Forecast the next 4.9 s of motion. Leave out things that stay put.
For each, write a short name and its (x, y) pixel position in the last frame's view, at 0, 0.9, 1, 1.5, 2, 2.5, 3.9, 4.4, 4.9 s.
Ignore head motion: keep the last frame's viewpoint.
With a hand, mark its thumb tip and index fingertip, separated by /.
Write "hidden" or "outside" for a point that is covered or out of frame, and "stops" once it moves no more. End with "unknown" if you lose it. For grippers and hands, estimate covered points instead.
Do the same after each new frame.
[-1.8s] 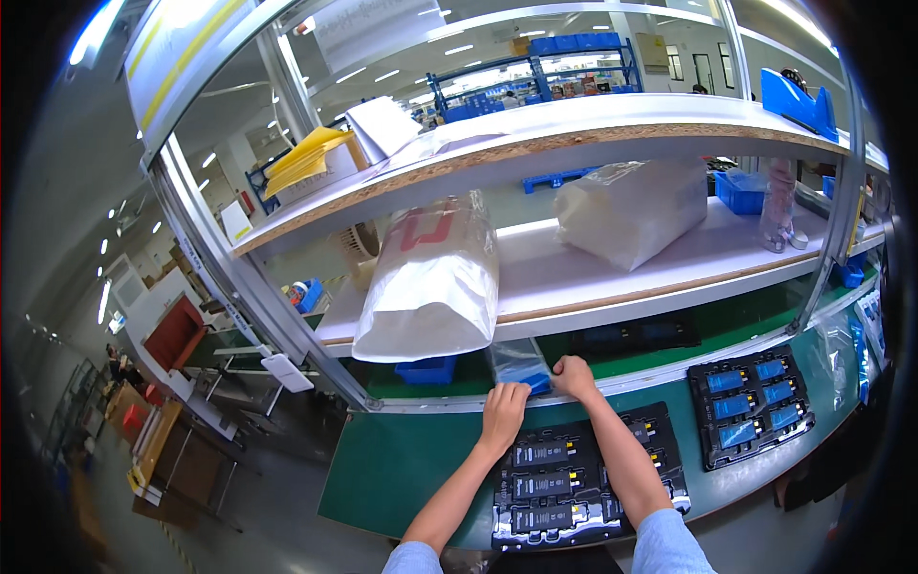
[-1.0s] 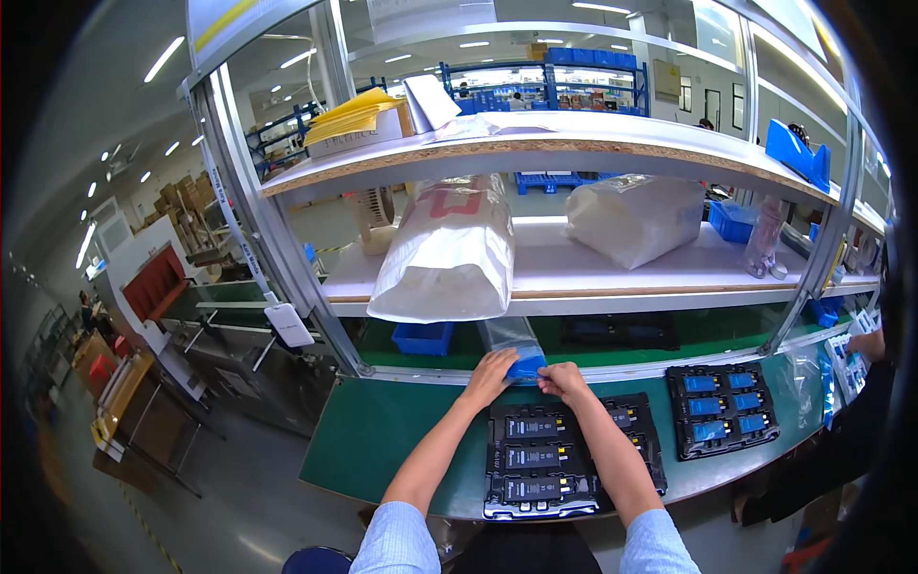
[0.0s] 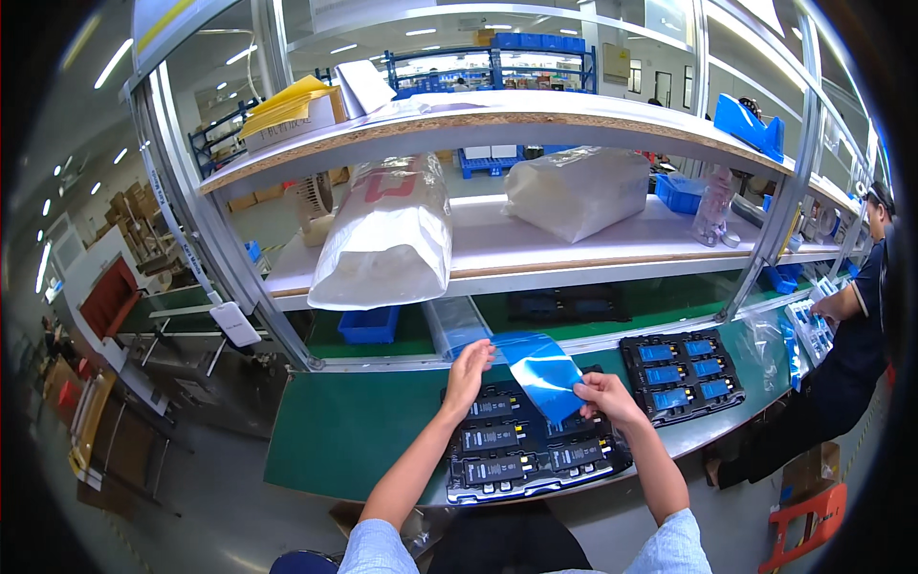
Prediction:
blue film sheet: (534, 364) (465, 351) (468, 349) (455, 342) (446, 355) stops
blue film strip with clear backing: hidden hidden hidden hidden (547, 312) (509, 372) (495, 373) (458, 375) (423, 377)
small blue protective film: hidden hidden hidden hidden hidden hidden hidden (529, 376) (492, 410)
left hand: (486, 351)/(488, 341) (458, 354)/(463, 351) (457, 350)/(462, 351) (439, 351)/(443, 360) (434, 358)/(416, 339) (499, 390)/(494, 355) (495, 383)/(486, 388) (417, 369)/(411, 373) (455, 423)/(456, 416)
right hand: (576, 387)/(575, 393) (484, 351)/(496, 352) (496, 348)/(502, 354) (514, 332)/(513, 338) (549, 316)/(551, 322) (537, 368)/(537, 372) (532, 378)/(529, 375) (552, 370)/(550, 376) (512, 403)/(514, 406)

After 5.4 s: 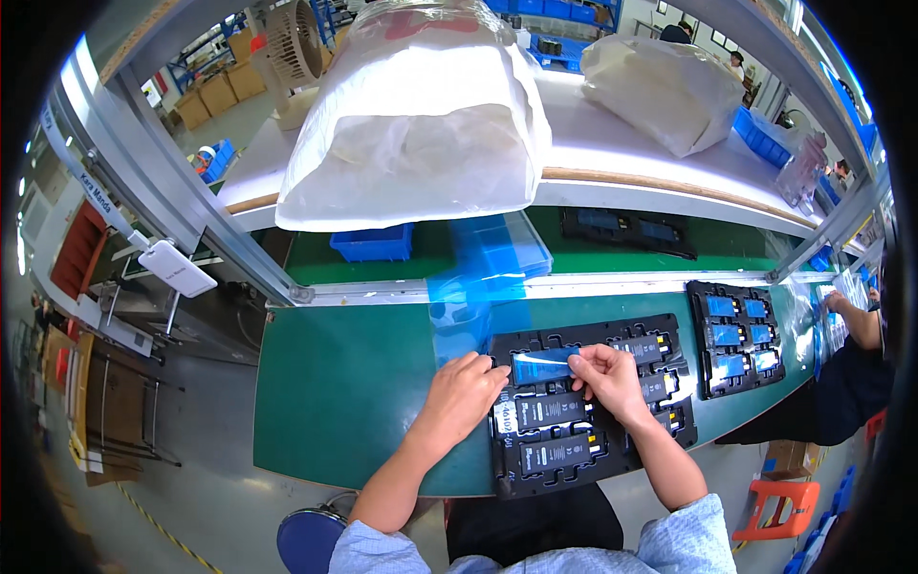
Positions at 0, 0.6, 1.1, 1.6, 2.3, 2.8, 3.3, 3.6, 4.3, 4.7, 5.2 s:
blue film strip with clear backing: (459, 319) (459, 317) (459, 323) (460, 323) (543, 361) (539, 366) (521, 346) (453, 365) (468, 368) (469, 367) (452, 376)
small blue protective film: hidden hidden hidden hidden hidden hidden (556, 368) (561, 403) (545, 409) stops
left hand: (504, 384)/(504, 371) (504, 384)/(503, 372) (501, 392)/(514, 374) (503, 390)/(513, 375) (525, 386)/(524, 345) (528, 384)/(523, 379) (526, 381)/(487, 392) (452, 388)/(441, 383) (501, 423)/(502, 412) (501, 423)/(506, 412) (504, 427)/(518, 419)
right hand: (571, 360)/(571, 361) (569, 361)/(568, 361) (566, 363)/(566, 362) (558, 367)/(567, 363) (563, 383)/(556, 377) (564, 385)/(564, 367) (583, 371)/(579, 368) (586, 392)/(584, 396) (571, 400)/(573, 403) stops

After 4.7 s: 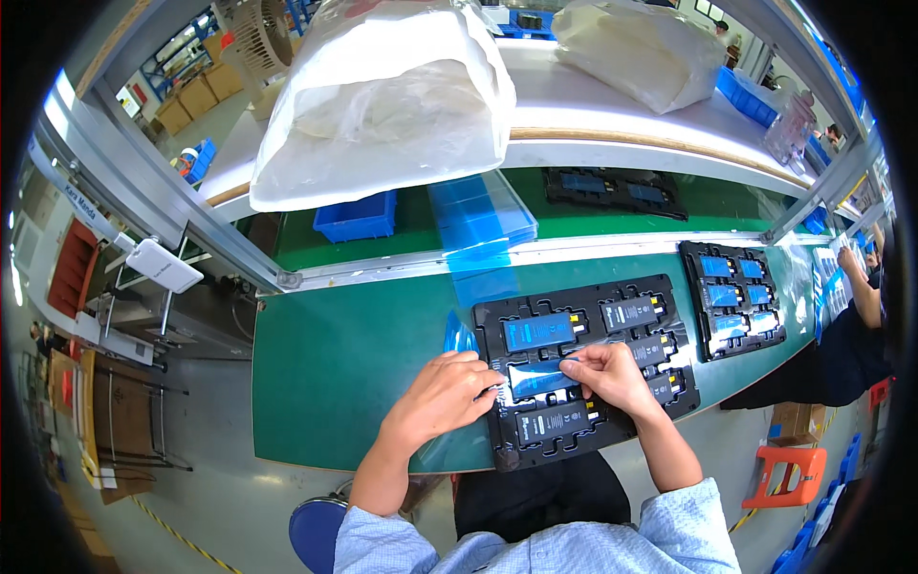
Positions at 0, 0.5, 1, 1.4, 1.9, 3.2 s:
blue film strip with clear backing: (459, 339) (443, 349) (477, 419) (564, 456) (598, 474) (564, 518)
left hand: (495, 394)/(500, 382) (500, 398)/(513, 389) (471, 437)/(486, 411) (539, 498)/(523, 458) (569, 499)/(572, 476) (517, 475)/(505, 481)
right hand: (564, 366)/(566, 369) (559, 369)/(565, 368) (569, 443)/(576, 437) (589, 482)/(588, 475) (612, 500)/(619, 488) (646, 426)/(640, 432)

